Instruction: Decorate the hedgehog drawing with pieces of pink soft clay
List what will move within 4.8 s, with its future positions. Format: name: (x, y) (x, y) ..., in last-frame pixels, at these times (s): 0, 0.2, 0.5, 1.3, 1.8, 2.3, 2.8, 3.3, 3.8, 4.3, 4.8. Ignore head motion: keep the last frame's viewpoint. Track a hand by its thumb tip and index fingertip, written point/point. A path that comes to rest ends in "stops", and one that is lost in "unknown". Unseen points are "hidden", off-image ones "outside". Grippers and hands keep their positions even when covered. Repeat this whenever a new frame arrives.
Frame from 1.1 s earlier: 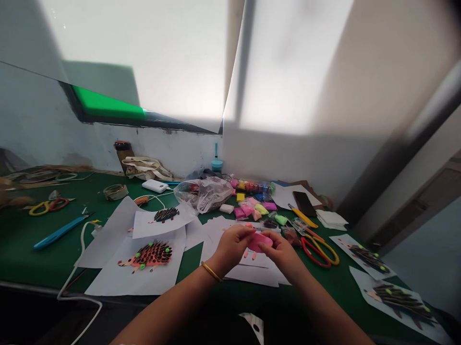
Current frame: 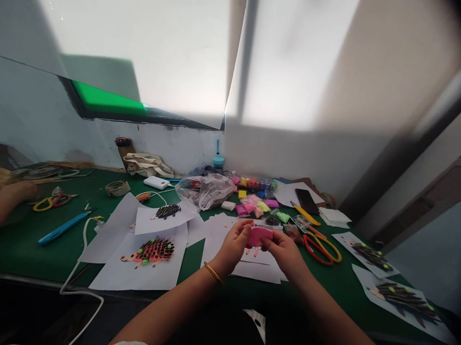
flattened pink clay piece: (260, 237) (260, 236) (265, 238) (264, 235) (265, 247) (260, 252) (262, 243) (260, 235) (260, 235) stops
left hand: (252, 226)/(256, 223) (257, 231)/(257, 235) (256, 229)/(260, 233) (260, 233)/(257, 233) (262, 234)/(260, 238) (259, 232)/(259, 235) (263, 234)/(260, 234) (259, 231)/(260, 223) (256, 227)/(257, 230) (263, 233)/(259, 229) (258, 229)/(256, 227)
right hand: (261, 236)/(260, 239) (263, 239)/(258, 230) (259, 236)/(259, 236) (264, 235)/(261, 231) (264, 235)/(260, 236) (255, 242)/(255, 245) (261, 236)/(259, 236) (258, 239)/(256, 235) (259, 236)/(257, 233) (257, 236)/(258, 223) (260, 228)/(257, 228)

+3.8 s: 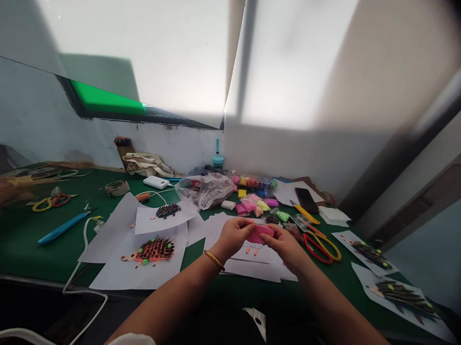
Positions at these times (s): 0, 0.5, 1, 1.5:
left hand: (257, 226)/(257, 229) (263, 232)/(259, 227) (259, 227)/(256, 226) (257, 229)/(255, 230)
right hand: (259, 235)/(258, 232) (257, 234)/(258, 222) (260, 227)/(257, 227) (258, 232)/(255, 225)

